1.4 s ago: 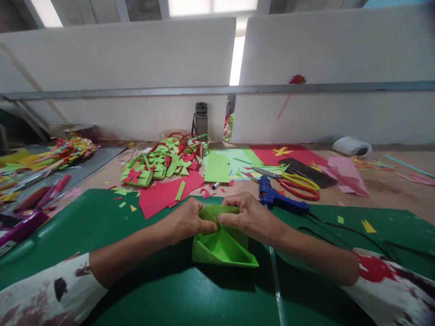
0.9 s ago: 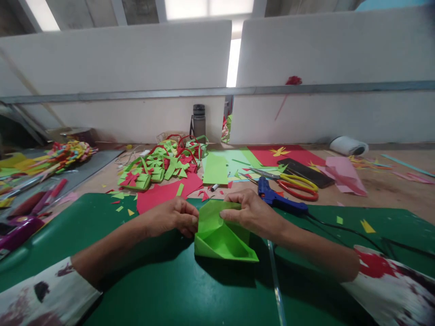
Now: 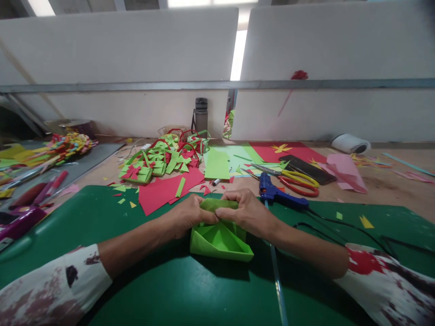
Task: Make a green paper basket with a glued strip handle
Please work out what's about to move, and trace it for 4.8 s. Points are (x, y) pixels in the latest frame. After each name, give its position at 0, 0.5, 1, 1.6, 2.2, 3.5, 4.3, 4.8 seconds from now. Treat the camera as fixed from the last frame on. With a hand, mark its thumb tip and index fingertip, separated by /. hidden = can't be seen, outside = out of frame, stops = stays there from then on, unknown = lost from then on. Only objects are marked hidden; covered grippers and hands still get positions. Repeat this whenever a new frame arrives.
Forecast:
folded green paper basket: (220, 233) (215, 225) (212, 219) (209, 211) (213, 217) (221, 228) (224, 228) (224, 226)
left hand: (220, 222)/(220, 217) (217, 216)/(217, 209) (215, 209)/(214, 201) (210, 204)/(211, 199) (217, 212)/(216, 209) (228, 221)/(225, 221) (226, 217)/(226, 216) (224, 227)/(224, 222)
right hand: (218, 213)/(222, 216) (220, 222)/(213, 210) (222, 203)/(218, 194) (227, 221)/(232, 216) (229, 231)/(221, 206) (225, 229)/(221, 221) (226, 226)/(225, 224) (225, 226)/(227, 226)

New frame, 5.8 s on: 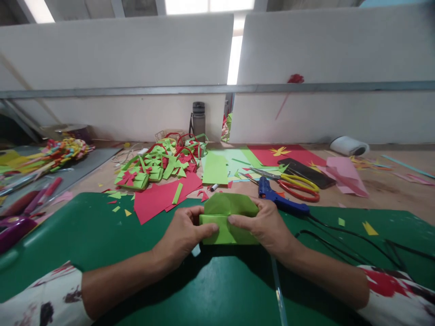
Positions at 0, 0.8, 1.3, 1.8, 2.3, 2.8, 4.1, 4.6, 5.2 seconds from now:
folded green paper basket: (229, 220) (227, 222) (222, 218) (222, 219) (220, 233) (221, 255) (219, 267) (220, 264) (226, 266)
left hand: (224, 229)/(221, 217) (224, 222)/(223, 218) (218, 217)/(217, 211) (218, 219)/(218, 213) (219, 231)/(218, 226) (208, 241)/(208, 247) (194, 247)/(208, 254) (196, 247)/(203, 256) (203, 261)/(224, 250)
right hand: (227, 219)/(225, 206) (227, 222)/(226, 212) (237, 225)/(229, 200) (233, 222)/(229, 209) (231, 236)/(231, 231) (236, 242)/(244, 249) (241, 265)/(224, 258) (241, 252)/(235, 254) (248, 258)/(244, 262)

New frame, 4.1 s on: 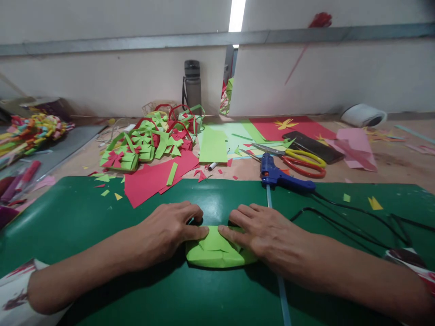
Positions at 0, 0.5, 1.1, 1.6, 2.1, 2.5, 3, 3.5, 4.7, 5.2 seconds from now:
folded green paper basket: (219, 247) (220, 245) (226, 247) (228, 247) (226, 248) (221, 245) (225, 247) (220, 246) (228, 249) (222, 247)
left hand: (192, 229)/(207, 235) (194, 230)/(201, 237) (202, 243)/(224, 232) (220, 280)/(229, 240) (222, 300)/(226, 237) (202, 293)/(198, 241) outside/(210, 253) (200, 321)/(200, 232) outside/(221, 267) (202, 242)/(222, 233)
right hand: (241, 244)/(224, 238) (242, 233)/(235, 234) (249, 238)/(245, 241) (269, 233)/(267, 238) (249, 245)/(229, 238) (247, 241)/(231, 238) (241, 252)/(239, 253) (244, 252)/(236, 251) (233, 234)/(236, 234) (233, 234)/(241, 232)

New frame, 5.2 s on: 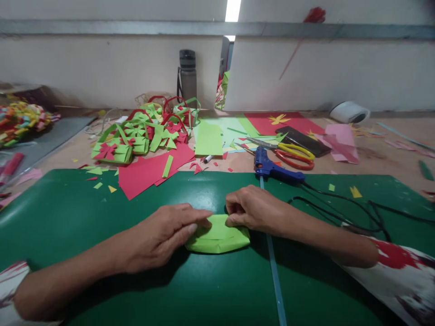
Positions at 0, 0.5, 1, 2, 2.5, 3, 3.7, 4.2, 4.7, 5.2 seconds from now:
folded green paper basket: (217, 234) (217, 234) (220, 234) (220, 234) (215, 235) (213, 235) (213, 235) (216, 235) (216, 232) (224, 190)
left hand: (199, 228)/(218, 220) (205, 227)/(207, 232) (212, 239)/(208, 243) (210, 243)/(210, 243) (205, 219)/(200, 231) (219, 219)/(198, 216) (192, 219)/(173, 222) (191, 202)/(181, 209) (191, 188)/(193, 198) (213, 197)/(204, 164)
right hand: (229, 222)/(236, 220) (226, 221)/(236, 218) (222, 218)/(229, 217) (246, 215)/(254, 215) (244, 227)/(218, 226) (236, 235)/(219, 226) (236, 232)/(218, 225) (242, 214)/(226, 206) (234, 212)/(229, 218) (246, 177)/(244, 189)

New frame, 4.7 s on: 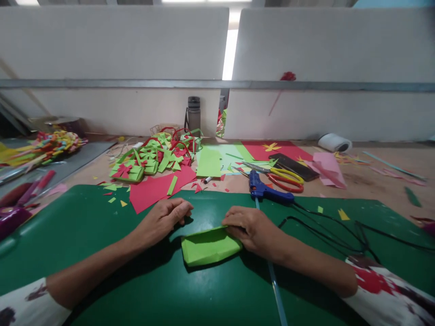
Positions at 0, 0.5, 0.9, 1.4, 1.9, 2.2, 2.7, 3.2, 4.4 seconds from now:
folded green paper basket: (211, 246) (218, 206) (221, 208) (219, 210) (221, 210) (222, 213) (223, 228) (222, 228) (167, 177)
rectangular green paper strip: (209, 163) (209, 163) (209, 163) (209, 163) (209, 163) (209, 163) (209, 163) (209, 163) (203, 193)
left hand: (190, 202)/(192, 213) (209, 210)/(203, 184) (205, 223)/(204, 191) (204, 223)/(206, 201) (197, 222)/(211, 216) (203, 229)/(216, 220) (215, 253)/(219, 224) (216, 257)/(220, 224) (207, 220)/(210, 217)
right hand: (227, 226)/(223, 233) (236, 195)/(235, 206) (236, 193)/(236, 201) (235, 196)/(235, 203) (235, 196)/(234, 199) (234, 203)/(233, 202) (231, 212)/(226, 201) (232, 210)/(225, 196) (213, 246)/(203, 237)

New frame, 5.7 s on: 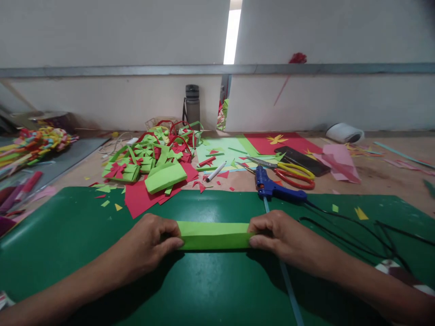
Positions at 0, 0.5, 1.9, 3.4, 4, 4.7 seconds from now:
left hand: (182, 240)/(174, 254) (176, 238)/(180, 225) (229, 297)/(226, 231) (224, 308)/(224, 238) (223, 305)/(224, 240) (224, 302)/(224, 239)
right hand: (252, 240)/(262, 251) (249, 232)/(260, 244) (226, 225)/(241, 232) stops

